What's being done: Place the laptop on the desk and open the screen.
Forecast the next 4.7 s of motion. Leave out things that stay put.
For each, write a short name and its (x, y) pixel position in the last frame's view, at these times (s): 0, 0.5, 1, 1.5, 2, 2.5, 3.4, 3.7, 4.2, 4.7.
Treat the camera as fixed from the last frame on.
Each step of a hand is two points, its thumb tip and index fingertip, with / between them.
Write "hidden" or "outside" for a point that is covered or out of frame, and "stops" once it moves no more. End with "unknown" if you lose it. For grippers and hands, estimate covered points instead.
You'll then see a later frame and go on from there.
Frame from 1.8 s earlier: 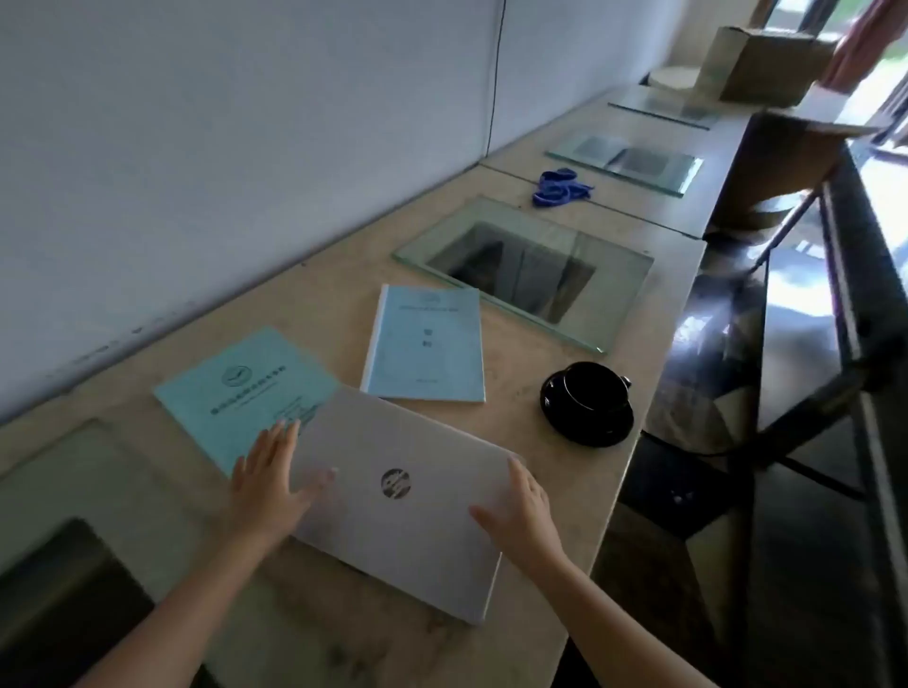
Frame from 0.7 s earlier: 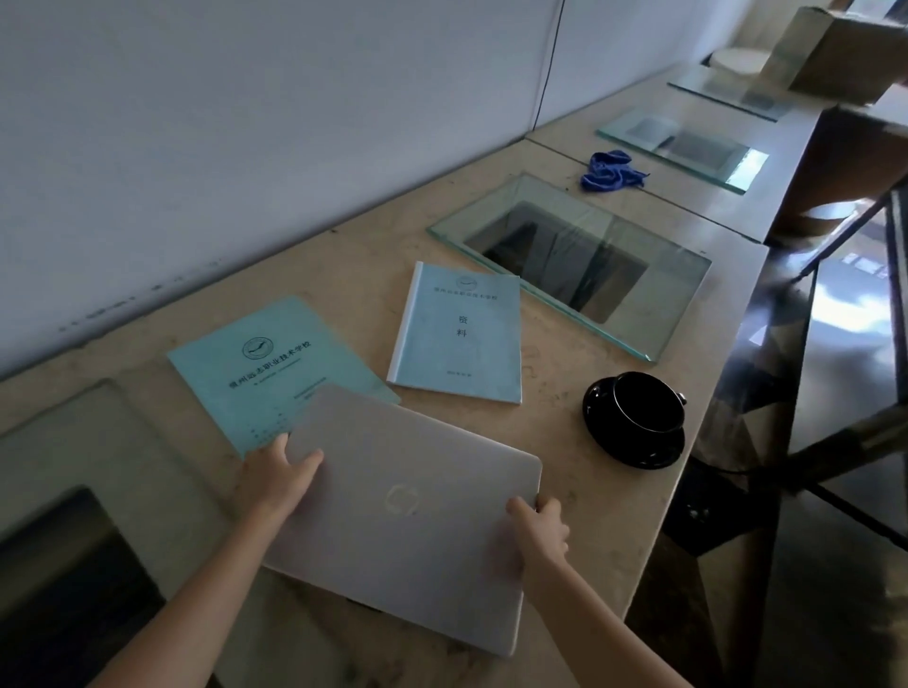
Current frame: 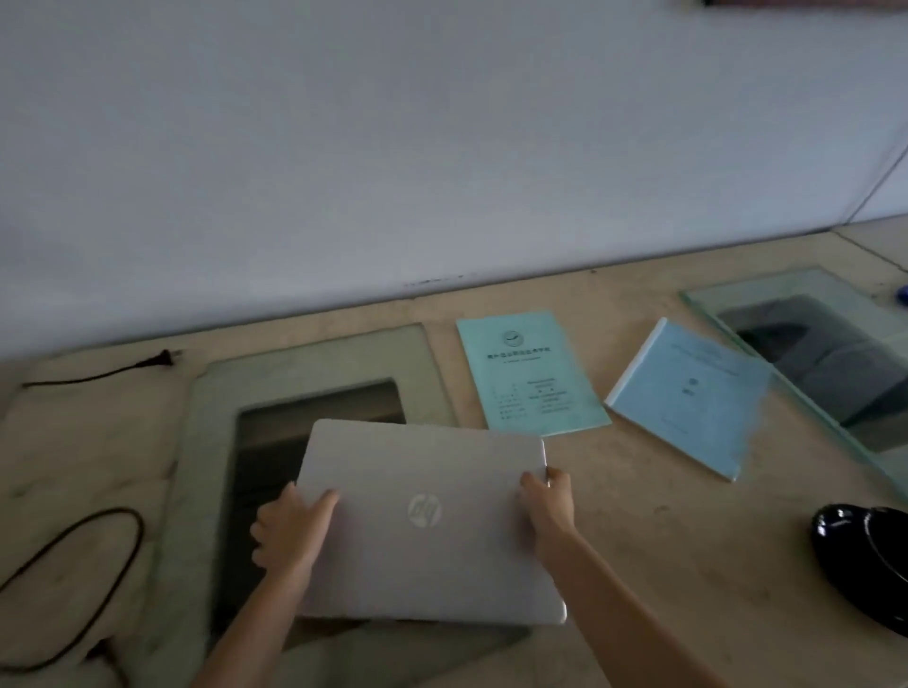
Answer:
silver HP laptop: (426, 519) (330, 536) (342, 545) (338, 547) (330, 545) (330, 541) (326, 540) (314, 545) (315, 524) (319, 497)
left hand: (335, 490)/(305, 495) (213, 540)/(201, 550) (230, 549)/(209, 565) (237, 555)/(197, 558) (255, 631)/(177, 580) (249, 664)/(167, 601) (208, 662)/(185, 613) (217, 653)/(173, 581) (226, 645)/(179, 552) (220, 655)/(192, 536)
right hand: (522, 476)/(533, 472) (411, 461)/(421, 454) (420, 470)/(441, 461) (416, 480)/(437, 465) (333, 569)/(348, 502) (340, 635)/(324, 549) (332, 658)/(312, 608) (307, 564)/(295, 546) (278, 432)/(287, 429) (283, 361)/(290, 369)

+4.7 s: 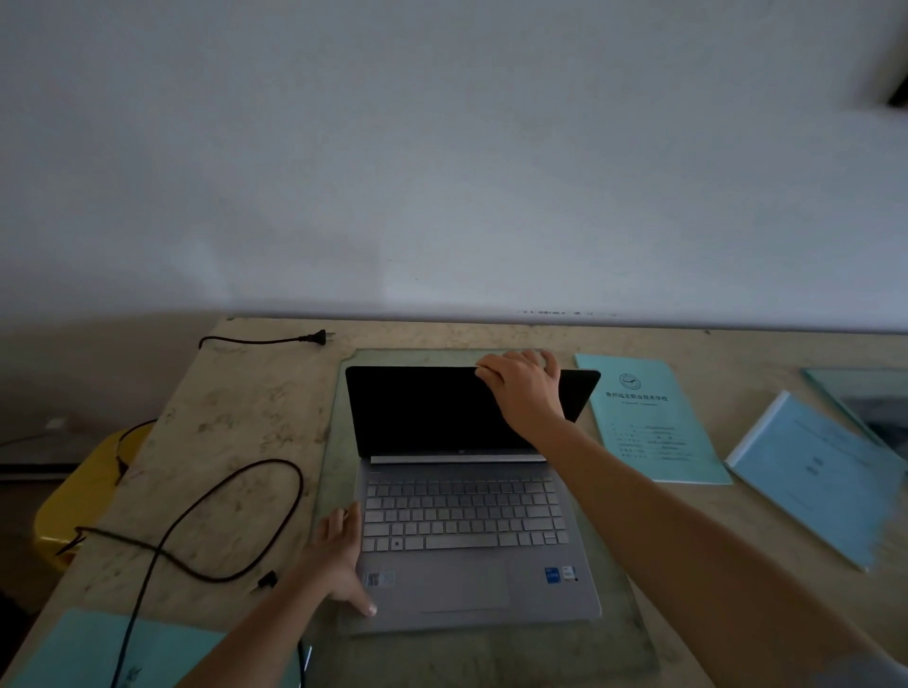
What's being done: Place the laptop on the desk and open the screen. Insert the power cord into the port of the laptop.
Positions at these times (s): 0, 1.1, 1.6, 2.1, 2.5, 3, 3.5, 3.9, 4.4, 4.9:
silver HP laptop: (471, 489) (467, 480) (464, 469) stops
black power cord with adapter: (170, 533) (170, 533) (170, 533) (170, 533) (186, 537) (197, 570) (234, 581) (290, 517) (301, 505) (303, 507)
left hand: (373, 609)/(351, 498) (373, 610)/(352, 500) (356, 570)/(315, 501) (203, 622)/(146, 559) (160, 633)/(112, 566) (352, 556)/(323, 489) (502, 557)/(481, 478) (559, 558)/(528, 469) (563, 559)/(525, 459) (563, 559)/(523, 459)
right hand: (483, 362)/(478, 370) (480, 346)/(477, 349) (449, 373)/(442, 346) (282, 569)/(278, 534) (279, 604)/(268, 568) (447, 536)/(438, 528) (611, 509)/(602, 510) (580, 474)/(578, 474) (571, 466)/(571, 466) (572, 473)/(573, 471)

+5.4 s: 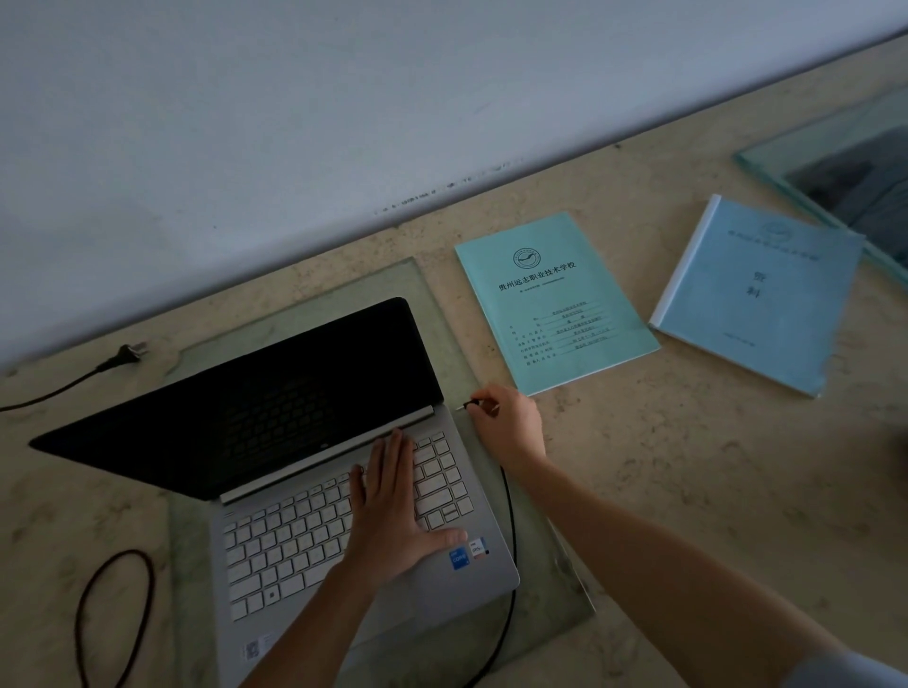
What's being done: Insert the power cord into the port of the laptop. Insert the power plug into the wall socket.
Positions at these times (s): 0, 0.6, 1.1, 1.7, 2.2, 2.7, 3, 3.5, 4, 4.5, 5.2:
black power cord with adapter: (146, 603) (147, 602) (147, 605) (149, 605) (148, 605) (98, 684) stops
left hand: (468, 534)/(399, 431) (467, 534)/(401, 432) (468, 535)/(401, 432) (468, 534)/(402, 431) (468, 534)/(400, 431) (463, 525)/(406, 431) (416, 537)/(354, 460) outside outside outside outside
right hand: (473, 406)/(473, 403) (468, 406)/(468, 405) (465, 409)/(465, 404) (474, 413)/(467, 408) (452, 430)/(465, 407) (449, 437)/(461, 401) (418, 470)/(427, 413) outside/(173, 610) outside outside outside

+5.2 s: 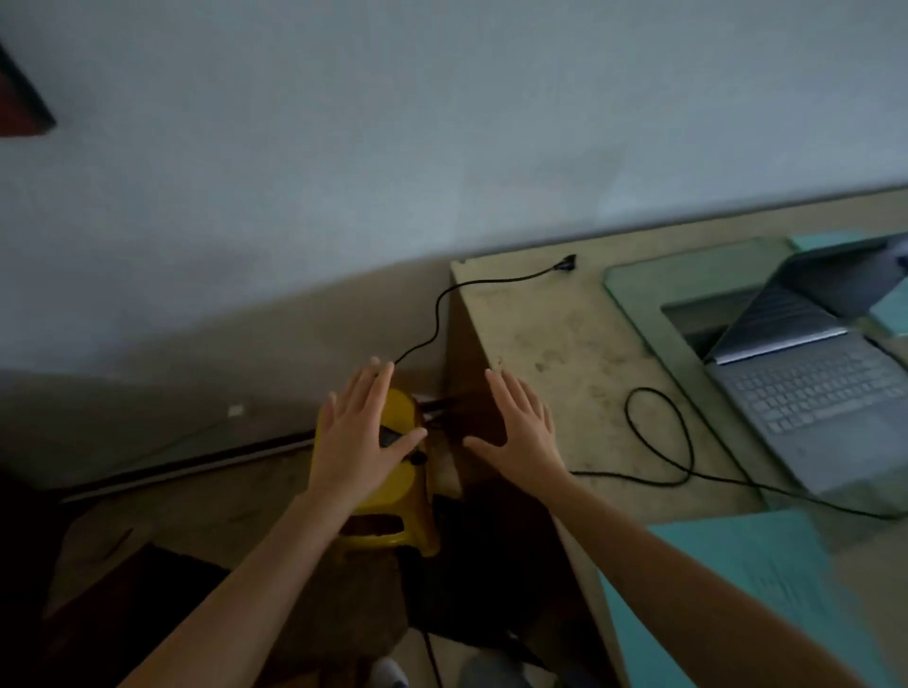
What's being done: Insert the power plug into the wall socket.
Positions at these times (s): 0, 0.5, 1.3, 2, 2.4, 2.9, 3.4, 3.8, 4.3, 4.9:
black power cord with adapter: (638, 479) (638, 479) (463, 314) (375, 348) (253, 370) (214, 446) (265, 483) (278, 473) (273, 478) (279, 472)
left hand: (426, 426)/(389, 357) (499, 325)/(488, 275) (569, 278)/(562, 269) (392, 222)/(391, 219) (120, 249)/(135, 253) (39, 373)/(39, 368) (185, 441)/(179, 439) (234, 449)/(230, 448) (237, 431)/(235, 432) (237, 426)/(235, 428)
right hand: (464, 434)/(493, 366) (527, 340)/(566, 301) (581, 309)/(610, 287) (429, 258)/(439, 229) (249, 287)/(245, 248) (188, 351)/(178, 321) (255, 388)/(233, 361) (274, 404)/(231, 382) (280, 382)/(245, 383) (278, 384)/(245, 386)

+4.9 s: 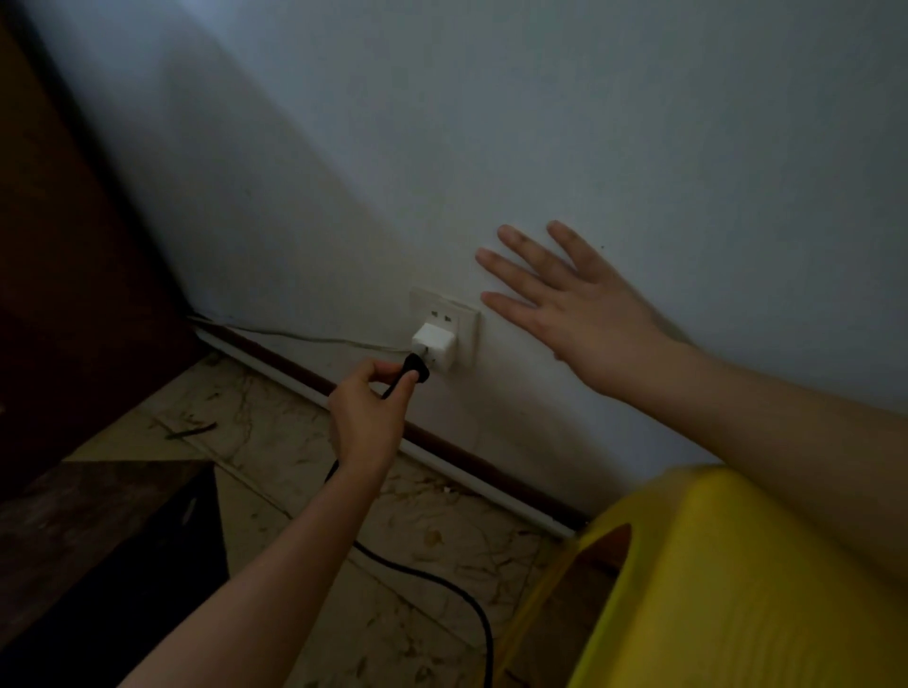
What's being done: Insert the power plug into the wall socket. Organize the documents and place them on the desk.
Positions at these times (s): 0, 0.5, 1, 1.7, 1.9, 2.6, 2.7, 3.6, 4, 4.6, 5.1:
left hand: (411, 369)/(406, 372) (418, 365)/(410, 367) (422, 360)/(412, 364) (366, 242)/(321, 198) outside unknown
right hand: (558, 332)/(489, 282) (558, 330)/(489, 282) (551, 323)/(487, 280) (569, 358)/(532, 223) (432, 12)/outside unknown

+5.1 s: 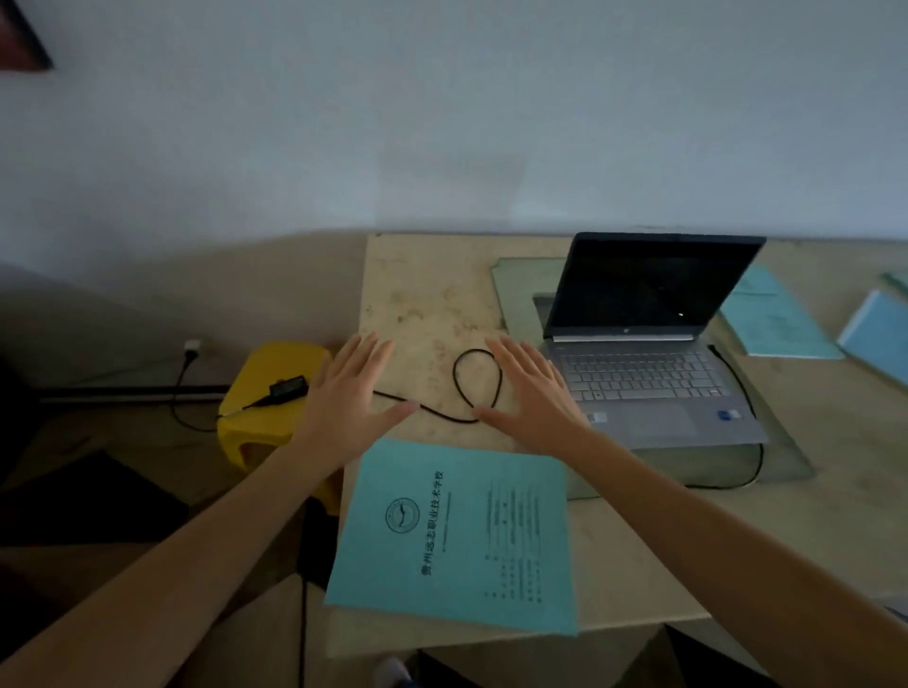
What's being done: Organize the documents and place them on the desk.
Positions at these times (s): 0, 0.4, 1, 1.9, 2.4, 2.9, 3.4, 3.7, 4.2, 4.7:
teal document booklet: (457, 533) (457, 533) (459, 540) (465, 567) (451, 530) (565, 493) (756, 544) (848, 549) (887, 498) (857, 456)
left hand: (420, 400)/(388, 336) (400, 425)/(357, 378) (427, 545)/(370, 519) (423, 628)/(357, 642) (407, 550)/(399, 532) (533, 492)/(526, 482) (728, 513)/(724, 504) (827, 517)/(787, 504) (856, 479)/(832, 474) (823, 429)/(816, 431)
right hand: (472, 407)/(491, 335) (444, 439)/(446, 379) (476, 498)/(457, 442) (477, 501)/(464, 501) (475, 462)/(463, 462) (618, 452)/(604, 450) (838, 525)/(827, 523) outside outside outside

